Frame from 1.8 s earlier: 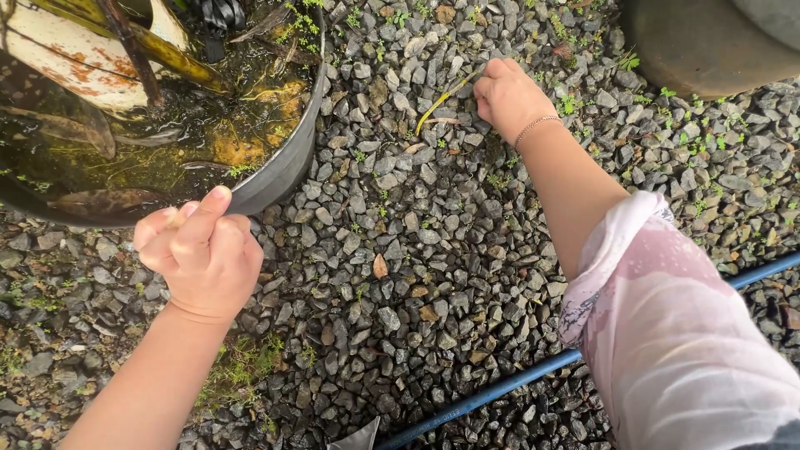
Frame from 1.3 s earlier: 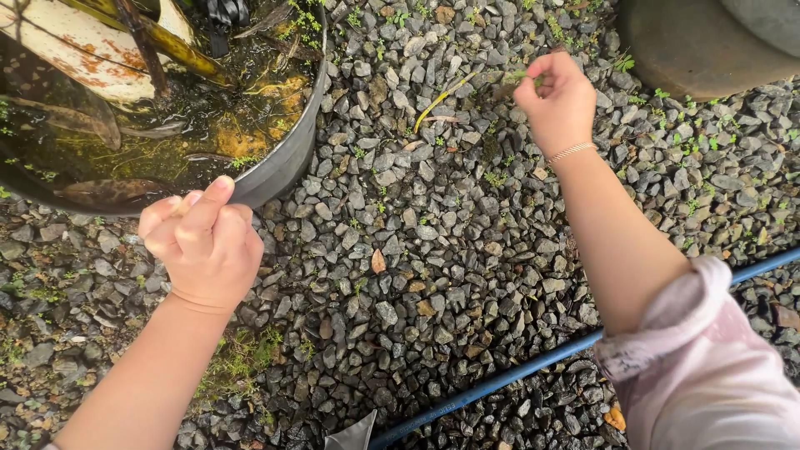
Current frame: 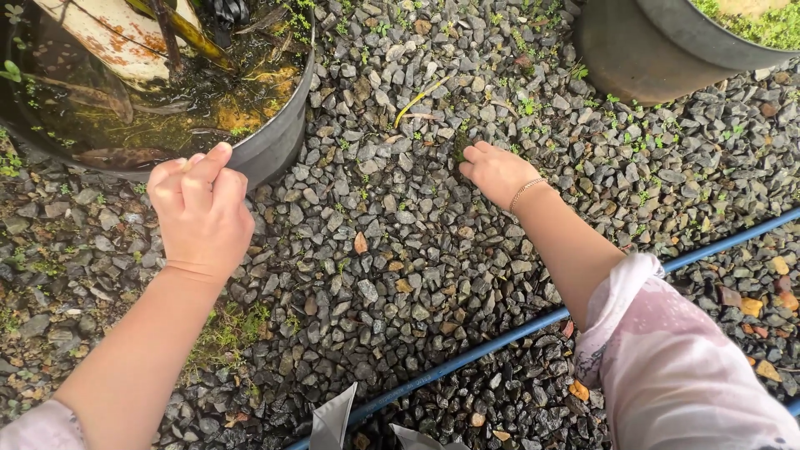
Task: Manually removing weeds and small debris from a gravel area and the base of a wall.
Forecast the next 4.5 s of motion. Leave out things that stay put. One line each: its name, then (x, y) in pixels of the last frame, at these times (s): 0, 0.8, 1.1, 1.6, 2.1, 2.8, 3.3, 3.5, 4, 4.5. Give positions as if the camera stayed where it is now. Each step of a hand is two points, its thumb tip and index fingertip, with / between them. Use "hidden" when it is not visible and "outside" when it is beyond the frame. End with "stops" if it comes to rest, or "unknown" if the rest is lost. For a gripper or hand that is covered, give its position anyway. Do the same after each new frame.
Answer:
small bunch of green weeds: hidden (478, 164) (484, 156) (495, 158) (492, 154) (523, 151) (490, 135) (495, 142) (509, 163) (222, 334)
left hand: (208, 181)/(234, 189) (215, 174)/(226, 189) (213, 174)/(224, 189) (217, 173)/(230, 187) (218, 171)/(232, 190) (224, 171)/(234, 195) (225, 167)/(233, 193) (230, 165)/(234, 191) (225, 171)/(233, 190) (205, 181)/(214, 189)
right hand: (489, 175)/(468, 175) (471, 174)/(483, 166) (479, 177)/(484, 169) (485, 173)/(492, 174) (486, 181)/(493, 169) (529, 156)/(525, 144) (483, 154)/(491, 150) (486, 156)/(490, 153) (490, 167)/(490, 164) (211, 358)/(209, 313)

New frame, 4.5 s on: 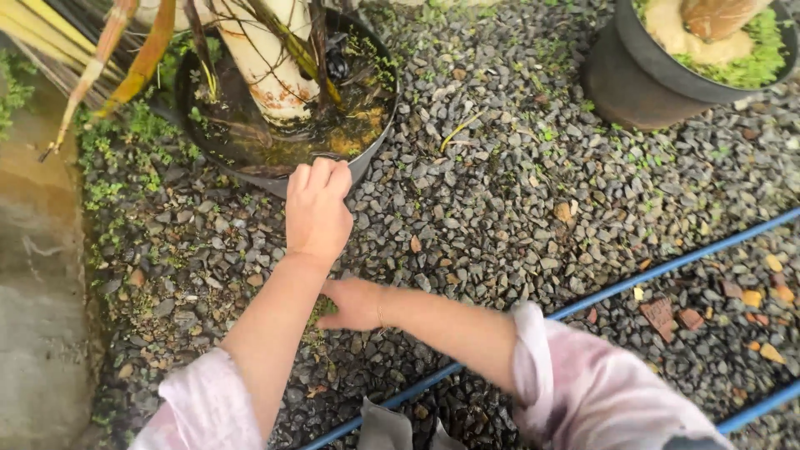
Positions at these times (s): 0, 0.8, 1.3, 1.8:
left hand: (327, 187)/(340, 191) (346, 191)/(345, 191) unknown
right hand: (318, 323)/(310, 292) (628, 175)/(626, 167) (551, 129)/(554, 121) (547, 138)/(534, 129)

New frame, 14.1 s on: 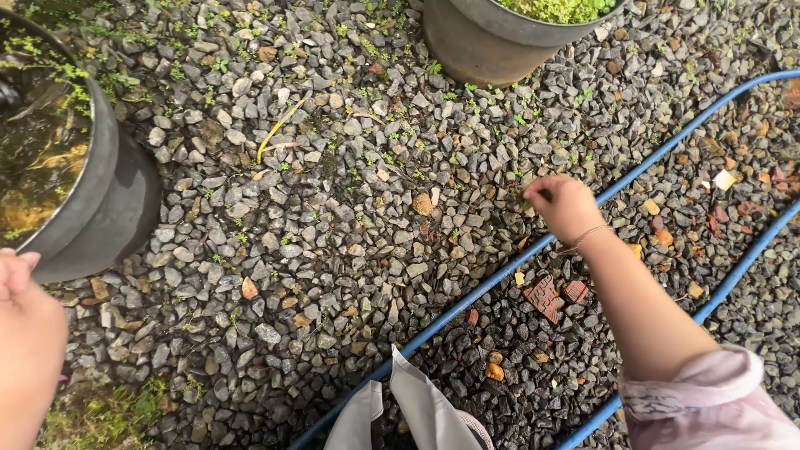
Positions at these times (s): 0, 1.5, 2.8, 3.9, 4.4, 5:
left hand: (10, 275)/(29, 281) (21, 279)/(19, 299) (8, 293)/(46, 285) (11, 288)/(48, 280) (12, 299)/(51, 286) (15, 301)/(53, 290)
right hand: (526, 197)/(523, 203) (311, 289)/(312, 273) (416, 180)/(420, 177) (425, 178)/(429, 174) (439, 177)/(437, 177) (398, 156)/(392, 156)

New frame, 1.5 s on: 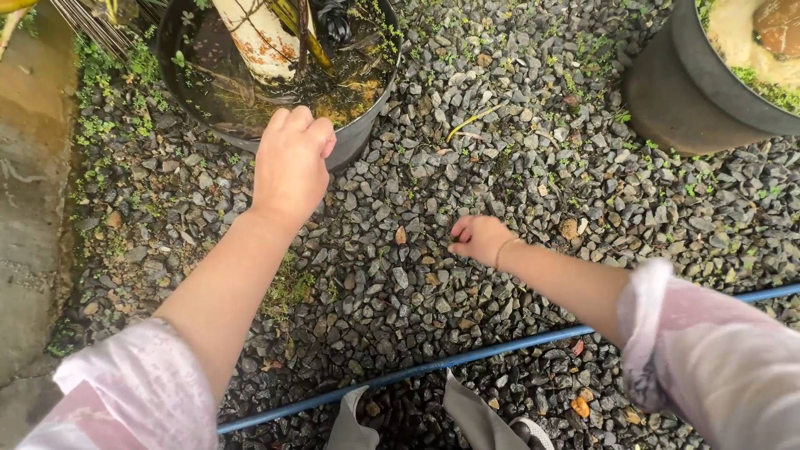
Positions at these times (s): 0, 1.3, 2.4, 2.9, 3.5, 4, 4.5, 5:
left hand: (311, 148)/(317, 159) (279, 157)/(301, 162) (280, 155)/(301, 160) (281, 162)/(304, 164) (280, 165)/(304, 167) stops
right hand: (450, 251)/(452, 239) (568, 200)/(570, 199) (575, 202)/(577, 201) (590, 205)/(585, 206) (564, 173)/(557, 172) (553, 176)/(548, 179) (554, 177)/(557, 176) (544, 162)/(540, 168)

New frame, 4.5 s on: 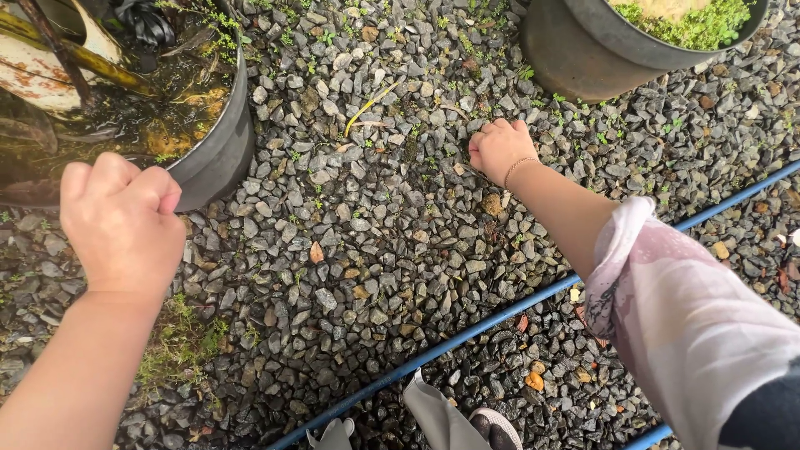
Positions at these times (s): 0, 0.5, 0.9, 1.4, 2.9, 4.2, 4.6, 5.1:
small green weed sprig: hidden hidden hidden hidden (511, 224) (453, 235) (187, 356) hidden
left hand: (130, 221)/(164, 217) (133, 217)/(165, 215) (131, 224)/(164, 220) (130, 218)/(165, 217) (131, 203)/(164, 206) (172, 202)/(170, 217) (21, 300)/(55, 304) outside/(5, 357)
right hand: (470, 153)/(474, 150) (454, 141)/(452, 148) (449, 151)/(452, 157) (472, 137)/(474, 135) (522, 237)/(514, 235) (460, 245)/(457, 233) (194, 357)/(194, 346) (100, 414)/(76, 354)

